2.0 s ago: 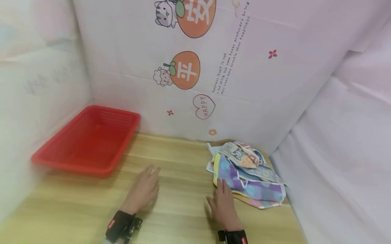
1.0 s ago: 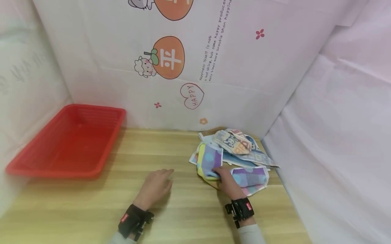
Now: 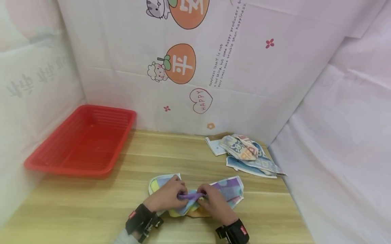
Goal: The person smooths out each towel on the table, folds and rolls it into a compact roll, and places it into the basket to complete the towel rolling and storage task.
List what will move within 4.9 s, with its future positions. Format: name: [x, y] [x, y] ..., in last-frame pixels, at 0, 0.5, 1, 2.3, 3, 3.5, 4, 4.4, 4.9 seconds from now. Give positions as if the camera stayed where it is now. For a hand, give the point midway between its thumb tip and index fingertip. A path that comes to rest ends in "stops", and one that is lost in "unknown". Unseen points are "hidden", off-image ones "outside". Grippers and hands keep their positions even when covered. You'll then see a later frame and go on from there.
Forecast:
colorful polka-dot towel: [193, 199] [190, 195] [182, 192] [176, 177] [177, 191] [176, 186] [174, 185] [177, 178] [177, 178]
left hand: [191, 200] [176, 184] [157, 166] [135, 191] [142, 184] [144, 180] [145, 180] [147, 181] [128, 200]
right hand: [200, 197] [210, 195] [214, 199] [219, 200] [226, 180] [228, 165] [219, 173] [219, 171] [224, 205]

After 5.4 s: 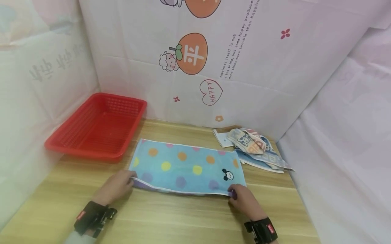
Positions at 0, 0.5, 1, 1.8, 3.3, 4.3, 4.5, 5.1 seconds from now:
colorful polka-dot towel: [186, 168] [188, 166] [187, 163] [189, 157] [187, 159] [204, 167] [205, 169] [195, 168]
left hand: [139, 181] [139, 160] [143, 145] [145, 135] [171, 156] [189, 161] [194, 161] [202, 156]
right hand: [233, 195] [245, 179] [244, 162] [241, 149] [239, 167] [254, 165] [249, 159] [205, 155]

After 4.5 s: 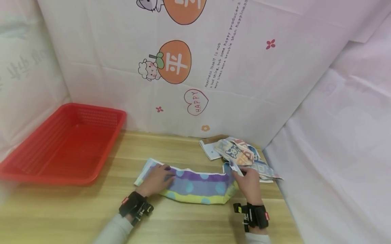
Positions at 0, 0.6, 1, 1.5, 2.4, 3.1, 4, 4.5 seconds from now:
colorful polka-dot towel: [191, 185] [179, 186] [184, 176] [174, 174] [166, 177] [169, 177] [171, 175] [169, 173]
left hand: [179, 176] [187, 172] [180, 178] [172, 161] [143, 165] [166, 173] [169, 201] [170, 195]
right hand: [237, 172] [190, 171] [172, 181] [187, 173] [184, 186] [179, 200] stops

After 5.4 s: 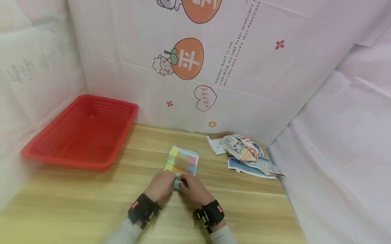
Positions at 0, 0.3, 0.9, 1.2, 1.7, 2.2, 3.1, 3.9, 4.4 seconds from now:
colorful polka-dot towel: [181, 166] [180, 165] [181, 167] [179, 166] [179, 172] [178, 173] [178, 174] [178, 168] [175, 173]
left hand: [176, 184] [175, 181] [180, 176] [184, 174] [179, 176] [182, 175] [182, 173] [181, 165] [182, 165]
right hand: [183, 184] [184, 184] [183, 177] [182, 179] [181, 173] [184, 182] [184, 172] [185, 166] [182, 169]

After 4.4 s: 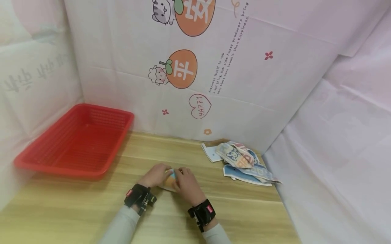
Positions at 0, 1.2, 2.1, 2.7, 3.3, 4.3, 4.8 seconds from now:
colorful polka-dot towel: [170, 180] [159, 161] [89, 140] [81, 152] [82, 154] [78, 156] [78, 156]
left hand: [177, 172] [159, 163] [93, 141] [78, 150] [82, 149] [163, 144] [177, 155]
right hand: [177, 176] [159, 161] [104, 157] [105, 159] [106, 160] [184, 154] [231, 154]

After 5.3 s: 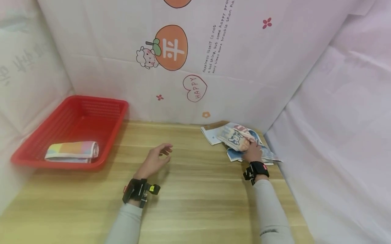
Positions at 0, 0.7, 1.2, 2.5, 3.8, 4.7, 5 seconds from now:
blue and white towel: [235, 154] [233, 132] [192, 182] [186, 171] [179, 178] [190, 169] [186, 171]
orange and gray lettered towel: [238, 139] [214, 133] [214, 145] [232, 144] [243, 162] stops
left hand: [175, 152] [188, 154] [191, 162] [171, 167] [168, 163] [184, 173] [156, 159]
right hand: [253, 149] [247, 118] [190, 167] [251, 151] [212, 161] [215, 147] [226, 169]

